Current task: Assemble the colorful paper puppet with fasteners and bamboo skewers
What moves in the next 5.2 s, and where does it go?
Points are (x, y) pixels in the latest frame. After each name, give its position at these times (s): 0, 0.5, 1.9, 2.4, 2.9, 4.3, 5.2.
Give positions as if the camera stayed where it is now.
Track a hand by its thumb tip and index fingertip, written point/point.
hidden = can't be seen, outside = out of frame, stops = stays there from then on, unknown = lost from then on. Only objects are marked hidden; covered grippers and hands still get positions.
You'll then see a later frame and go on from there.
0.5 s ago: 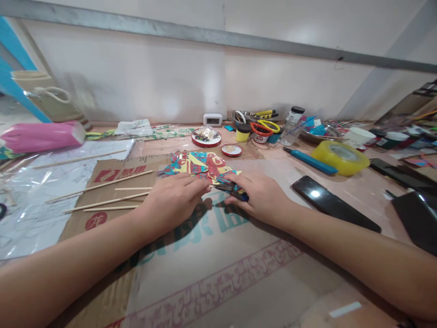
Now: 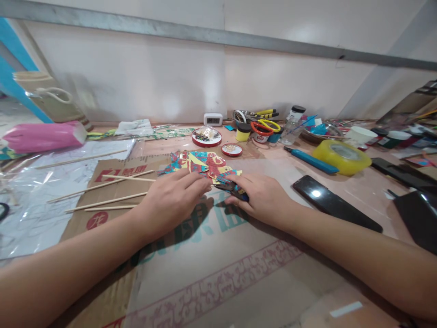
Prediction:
bamboo skewer: (140, 179) (142, 187) (135, 178) (141, 187) (142, 187) (142, 190) (137, 181)
left hand: (204, 192)/(208, 186) (207, 186)/(206, 184) (202, 194)/(209, 187) (208, 187)/(201, 191) (209, 188)/(200, 193) (210, 189)/(205, 190) (201, 192)/(210, 185)

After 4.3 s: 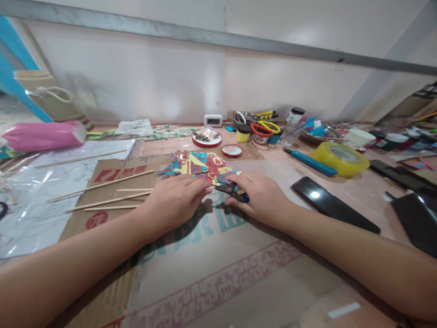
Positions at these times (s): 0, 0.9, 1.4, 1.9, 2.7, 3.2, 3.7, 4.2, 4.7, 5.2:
colorful paper puppet: (203, 166) (204, 165) (203, 168) (202, 167) (202, 166) (210, 171) (208, 162) (206, 165) stops
small pliers with dark blue handles: (232, 190) (234, 190) (232, 192) (232, 191) (227, 193) (246, 188) (259, 186) (253, 193) (249, 195) (248, 200)
bamboo skewer: (142, 190) (137, 181) (144, 188) (145, 187) (153, 185) (117, 178) (106, 197) (125, 198) (119, 197) (115, 198)
left hand: (210, 190)/(205, 190) (201, 193)/(210, 186) (207, 188)/(204, 188) (205, 186)/(204, 189) (207, 181)/(206, 184) (188, 151)/(193, 154) (207, 170)/(211, 178) (212, 192)/(216, 194) (209, 193)/(214, 190) (202, 196)/(215, 191)
right hand: (223, 203)/(227, 181) (226, 203)/(228, 182) (224, 203)/(225, 181) (223, 205)/(225, 181) (221, 207)/(221, 184) (232, 196)/(230, 172) (248, 204)/(242, 174) (240, 221)/(240, 180) (236, 221)/(238, 180) (234, 221)/(233, 190)

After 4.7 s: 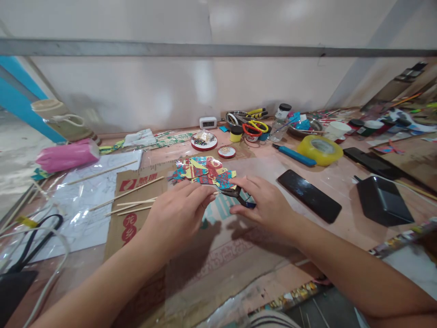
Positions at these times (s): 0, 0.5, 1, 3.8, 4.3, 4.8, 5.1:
bamboo skewer: (145, 202) (142, 203) (144, 201) (119, 211) (148, 208) (148, 203) (149, 202)
right hand: (230, 213)/(231, 183) (228, 213)/(228, 190) (229, 207)/(227, 188) (223, 208)/(226, 194) (225, 208)/(228, 190) (225, 206)/(224, 194) (225, 207)/(223, 197)

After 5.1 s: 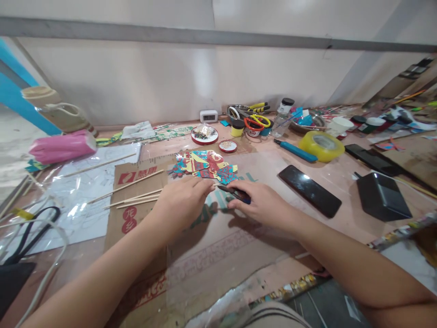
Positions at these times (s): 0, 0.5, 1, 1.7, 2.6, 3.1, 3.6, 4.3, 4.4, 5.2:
right hand: (227, 201)/(224, 191) (228, 199)/(229, 180) stops

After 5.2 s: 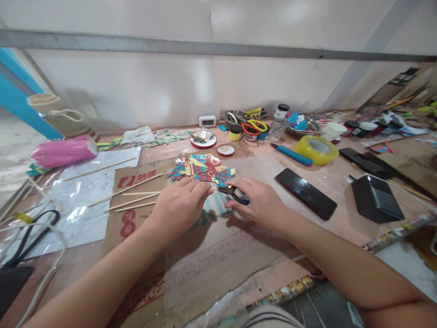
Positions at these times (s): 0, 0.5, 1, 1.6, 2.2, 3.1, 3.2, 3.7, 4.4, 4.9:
right hand: (224, 204)/(226, 185) (225, 204)/(226, 185) (225, 204)/(226, 184) (225, 203)/(227, 183) (225, 204)/(223, 192) (224, 204)/(225, 187) (225, 204)/(225, 186) (224, 204)/(225, 187) (225, 204)/(220, 197) (224, 205)/(224, 188)

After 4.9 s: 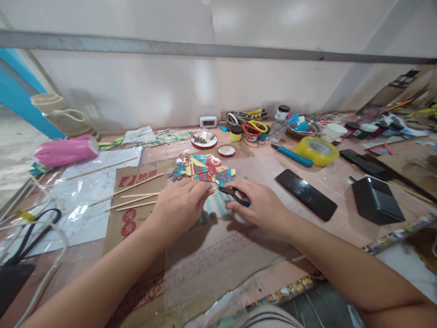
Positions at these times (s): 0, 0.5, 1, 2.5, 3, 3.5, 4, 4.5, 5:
right hand: (225, 205)/(225, 188) (225, 204)/(227, 186) (225, 204)/(226, 187) (224, 204)/(223, 190) (224, 204)/(224, 190) (226, 204)/(222, 208) (225, 201)/(226, 186) stops

